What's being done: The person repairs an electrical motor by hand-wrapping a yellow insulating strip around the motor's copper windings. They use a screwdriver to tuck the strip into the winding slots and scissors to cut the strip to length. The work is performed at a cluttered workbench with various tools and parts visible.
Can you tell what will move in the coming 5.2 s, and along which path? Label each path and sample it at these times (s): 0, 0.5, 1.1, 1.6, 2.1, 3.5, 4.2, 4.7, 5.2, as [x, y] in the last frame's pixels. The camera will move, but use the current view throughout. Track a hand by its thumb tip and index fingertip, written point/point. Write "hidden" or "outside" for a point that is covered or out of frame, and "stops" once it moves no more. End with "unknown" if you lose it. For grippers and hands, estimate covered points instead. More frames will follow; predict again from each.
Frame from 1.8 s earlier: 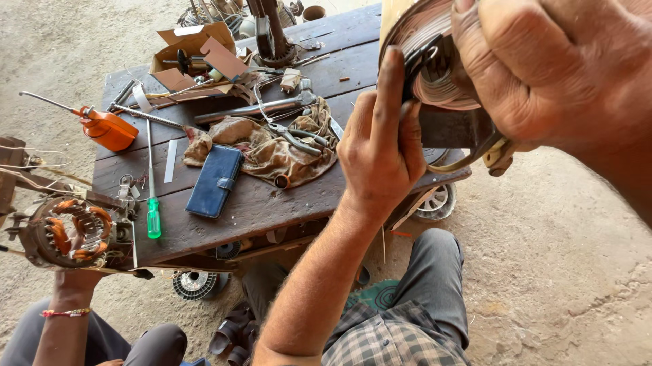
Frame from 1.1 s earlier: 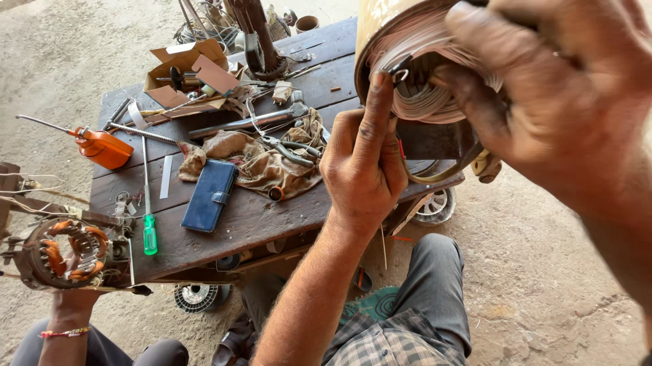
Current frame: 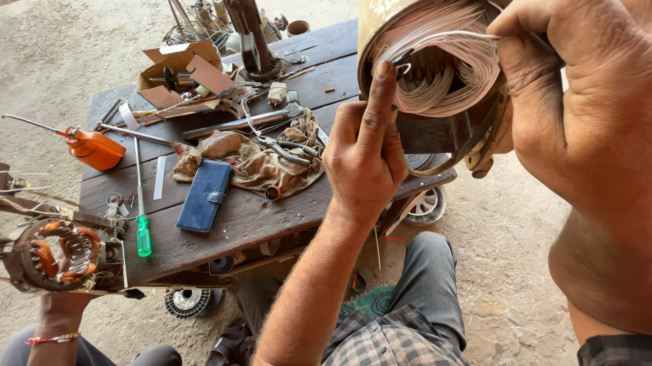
white winding wire end: [464, 34] [451, 50] [453, 36] [460, 43] [456, 48] [460, 24] [455, 32] [476, 57] [472, 61]
left hand: [393, 108]/[384, 73] [394, 107]/[386, 76] [395, 107]/[391, 74] [397, 106]/[398, 60] [394, 104]/[392, 71] [396, 100]/[389, 55] [397, 103]/[395, 53] [399, 101]/[391, 60] [398, 102]/[391, 58]
right hand: [489, 79]/[509, 65] [469, 67]/[490, 64] [505, 43]/[492, 26] [501, 48]/[471, 36] [493, 47]/[471, 28] [508, 40]/[518, 48] [473, 55]/[496, 59] [492, 59]/[519, 76] [502, 72]/[522, 87]

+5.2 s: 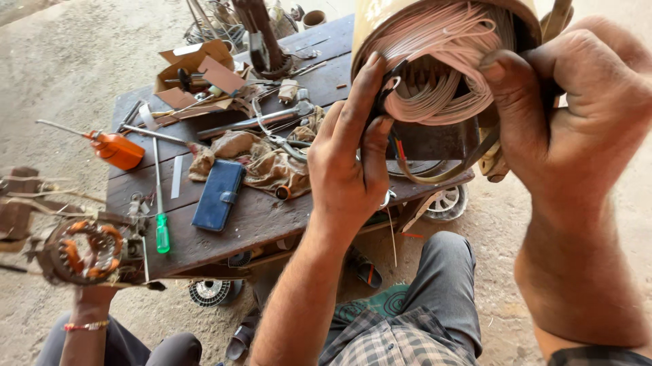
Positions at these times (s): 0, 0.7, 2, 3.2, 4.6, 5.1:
left hand: [384, 115]/[368, 71] [386, 112]/[372, 66] [378, 111]/[369, 69] [363, 131]/[330, 76] [346, 308]/[341, 293] [338, 316]/[335, 301]
right hand: [507, 78]/[533, 94] [415, 154]/[426, 108] [397, 118]/[422, 82] [410, 189]/[436, 171] [398, 247]/[401, 236] [391, 279]/[396, 271]

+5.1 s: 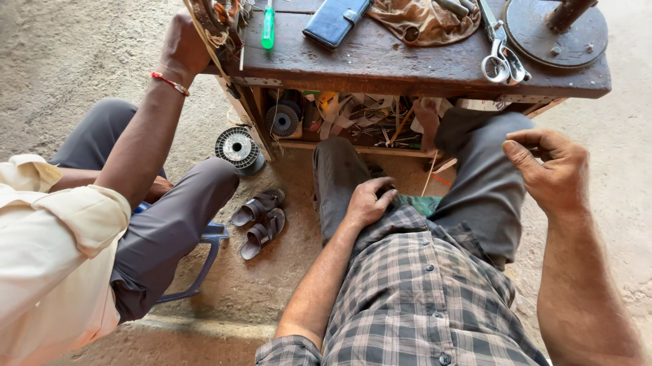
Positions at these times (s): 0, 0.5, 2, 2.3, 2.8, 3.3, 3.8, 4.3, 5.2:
yellow insulating strip: hidden hidden [400, 117] [406, 152] [405, 171] [392, 158] [415, 163] [436, 156] [502, 205]
left hand: [394, 192]/[393, 181] [391, 193]/[391, 180] [400, 82]/[403, 85] [435, 185]/[429, 173] [387, 141]/[401, 140] [404, 164]/[407, 166] [417, 181]/[415, 177] [451, 235]/[452, 231] [356, 164]/[383, 156]
right hand: [507, 144]/[512, 141] [484, 145]/[488, 139] [422, 193]/[441, 167] [412, 136]/[416, 137] [425, 192]/[421, 191] [428, 204]/[425, 199] [432, 155]/[418, 165] [430, 144]/[419, 151] [640, 247]/[627, 240]

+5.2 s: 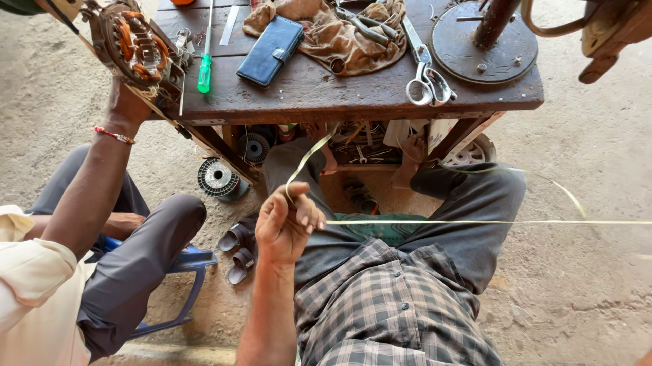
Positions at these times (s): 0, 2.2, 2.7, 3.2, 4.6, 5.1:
yellow insulating strip: [448, 222] [450, 252] [446, 261] [452, 273] [429, 270] [391, 209]
left hand: [275, 199]/[302, 188] [189, 221]/[211, 220] [242, 218]/[256, 218] [399, 283]/[406, 274] [351, 276]/[354, 270] [325, 212]/[331, 210]

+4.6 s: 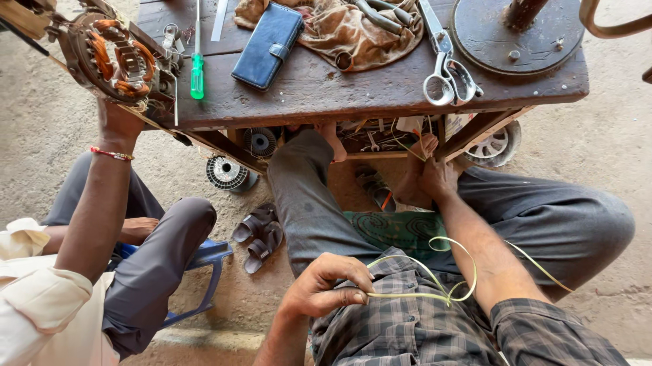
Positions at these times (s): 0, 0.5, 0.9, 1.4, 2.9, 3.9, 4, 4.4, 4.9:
large steel scissors: [443, 51] [442, 45] [444, 50] [492, 147] [445, 54] [445, 54] [445, 54] [445, 54] [440, 43]
yellow insulating strip: [448, 296] [405, 221] [422, 239] [398, 250] [413, 192] [397, 193] [411, 204] [437, 212] [449, 209]
left hand: [363, 300]/[367, 293] [334, 226]/[341, 223] [350, 225]/[356, 221] [265, 237]/[274, 229] [384, 169]/[379, 162] [381, 162]/[378, 156] [392, 152]/[393, 144] [421, 125]/[421, 128] [400, 129]/[398, 129]
right hand: [415, 173]/[427, 160] [445, 93]/[457, 83] [445, 94]/[456, 75] [489, 180]/[499, 200] [404, 78]/[407, 76] [384, 116]/[380, 122] [384, 125]/[376, 132] [382, 163]/[392, 143] [418, 70]/[434, 56]

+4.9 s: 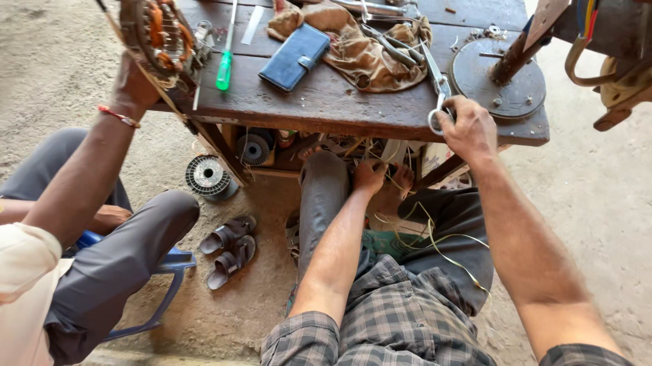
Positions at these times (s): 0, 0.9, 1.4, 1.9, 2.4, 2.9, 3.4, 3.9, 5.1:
large steel scissors: [440, 85] [428, 169] [420, 180] [459, 95] [449, 90] stops
yellow insulating strip: [430, 230] [431, 230] [425, 230] [457, 256] [437, 209] [446, 219] [443, 198] [482, 169] [452, 126]
left hand: [394, 155]/[391, 154] [374, 163]/[373, 161] [374, 176]/[372, 172] [426, 337]/[433, 329] [405, 266]/[417, 254] [222, 183]/[236, 175] [364, 177]/[370, 172] [485, 218]/[487, 210] [374, 268]/[374, 263]
right hand: [426, 101]/[438, 92] [402, 153]/[420, 169] [414, 196]/[431, 193] [454, 122]/[465, 132] [391, 211]/[385, 198] [623, 246]/[613, 239] [626, 277]/[626, 270] [498, 179]/[491, 159] [470, 121]/[466, 122]

